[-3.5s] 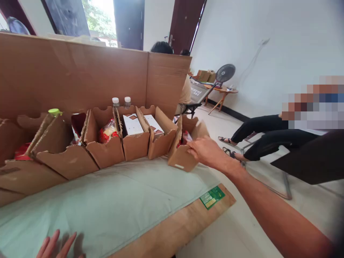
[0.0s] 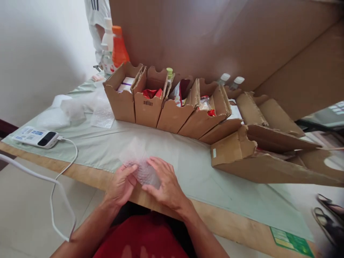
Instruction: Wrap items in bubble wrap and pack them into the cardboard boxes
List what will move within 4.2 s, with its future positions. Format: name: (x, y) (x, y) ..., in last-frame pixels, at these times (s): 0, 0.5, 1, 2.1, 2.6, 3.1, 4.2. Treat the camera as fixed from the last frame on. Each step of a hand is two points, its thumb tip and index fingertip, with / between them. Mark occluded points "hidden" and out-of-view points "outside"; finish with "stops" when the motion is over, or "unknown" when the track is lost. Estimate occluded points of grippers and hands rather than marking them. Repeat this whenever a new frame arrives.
bubble wrap strip: (139, 163) (147, 167) (169, 169) (180, 176) (175, 172) (182, 180) (183, 167)
left hand: (138, 164)/(137, 160) (129, 161)/(129, 158) (137, 166)/(136, 164) (156, 181)/(163, 176) (145, 174)/(147, 165) (148, 168)/(148, 167) (170, 177)/(175, 163)
right hand: (149, 181)/(150, 162) (179, 176)/(181, 169) (198, 169)/(199, 167) (204, 190)/(197, 179) (199, 187)/(194, 178) (206, 186)/(207, 179) (189, 193)/(183, 184)

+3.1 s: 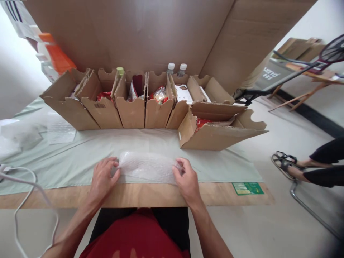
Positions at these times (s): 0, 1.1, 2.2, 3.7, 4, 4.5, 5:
bubble wrap strip: (148, 167) (148, 155) (146, 168) (265, 114) (226, 122) (216, 128) (216, 128)
left hand: (118, 166)/(118, 166) (142, 168)/(143, 154) (137, 171)/(139, 165) (203, 143)/(214, 142) (201, 143)/(214, 142) (202, 141)/(205, 122) (206, 138)/(194, 121)
right hand: (173, 166)/(174, 160) (160, 177)/(154, 171) (153, 176)/(149, 168) (275, 115)/(275, 116) (232, 122)/(232, 121) (226, 127)/(220, 125) (243, 140)/(237, 132)

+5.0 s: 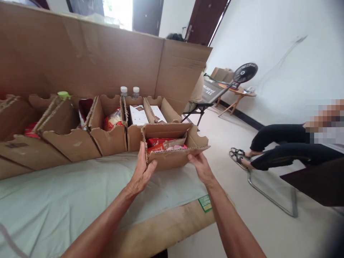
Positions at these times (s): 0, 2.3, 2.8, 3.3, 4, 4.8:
cardboard box with red snack packets: (171, 147) (196, 173) (198, 146) (186, 124) (182, 116) (182, 116)
cardboard box with white carton: (161, 113) (161, 113) (161, 113) (161, 113) (172, 150) (152, 153)
left hand: (155, 161)/(146, 142) (170, 212)/(159, 181) (159, 207)/(161, 187) (156, 207)/(163, 192) (139, 214)/(146, 197) (131, 181)/(121, 161)
right hand: (189, 155)/(187, 145) (216, 192)/(216, 172) (195, 167)/(196, 159) (190, 139)/(189, 135) (190, 171)/(183, 170) (169, 167)/(170, 159)

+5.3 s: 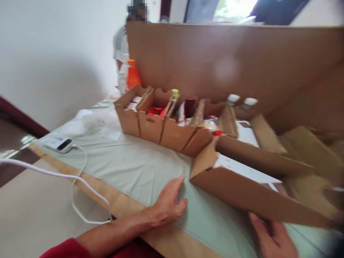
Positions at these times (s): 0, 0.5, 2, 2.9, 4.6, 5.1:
cardboard box with white carton: (258, 183) (242, 172) stops
bubble wrap strip: (112, 130) (112, 130) (112, 130) (112, 130) (173, 206) (167, 204)
bubble wrap sheet: hidden (104, 114) (95, 106) (108, 142) (106, 143) (97, 145)
left hand: (184, 202)/(185, 177) (141, 193)/(149, 180) (113, 172)/(118, 162) (94, 150)/(92, 143) (92, 144)/(99, 142) (121, 177)/(128, 163)

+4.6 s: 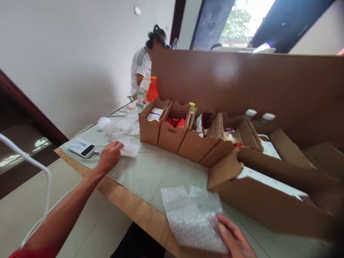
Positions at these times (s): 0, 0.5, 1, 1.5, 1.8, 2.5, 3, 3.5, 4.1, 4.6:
bubble wrap strip: (195, 219) (189, 217) (181, 216) (185, 208) (180, 206) (180, 201) (179, 198) (181, 203) (180, 210) (184, 211)
left hand: (115, 150)/(121, 148) (146, 184)/(152, 170) (165, 199)/(166, 197) (172, 238)/(191, 231) (166, 226)/(172, 207) (164, 233)/(170, 217) (166, 215)/(170, 205) (167, 218)/(173, 209) (169, 212)/(174, 203) (170, 212)/(164, 189)
right hand: (215, 218)/(214, 214) (218, 233)/(216, 224) (212, 222)/(202, 214) outside/(200, 216) (188, 241)/(185, 222) (186, 245)/(178, 234) (191, 230)/(188, 216) (186, 225)/(180, 218) (190, 225)/(186, 214) (187, 218)/(186, 208)

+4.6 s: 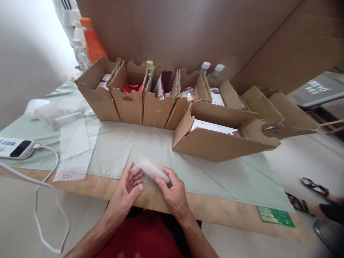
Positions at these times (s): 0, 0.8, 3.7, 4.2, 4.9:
cardboard box with white carton: (220, 133) (220, 133) (155, 128) outside (330, 162)
bubble wrap strip: (155, 173) (242, 194) (196, 134) stops
left hand: (138, 179)/(133, 162) (188, 158)/(196, 137) (124, 147)/(119, 132) (229, 161)/(224, 141) (219, 177)/(222, 162)
right hand: (156, 178)/(155, 170) (266, 190)/(263, 181) (188, 156)/(190, 134) (262, 223)/(275, 218) (240, 183)/(291, 194)

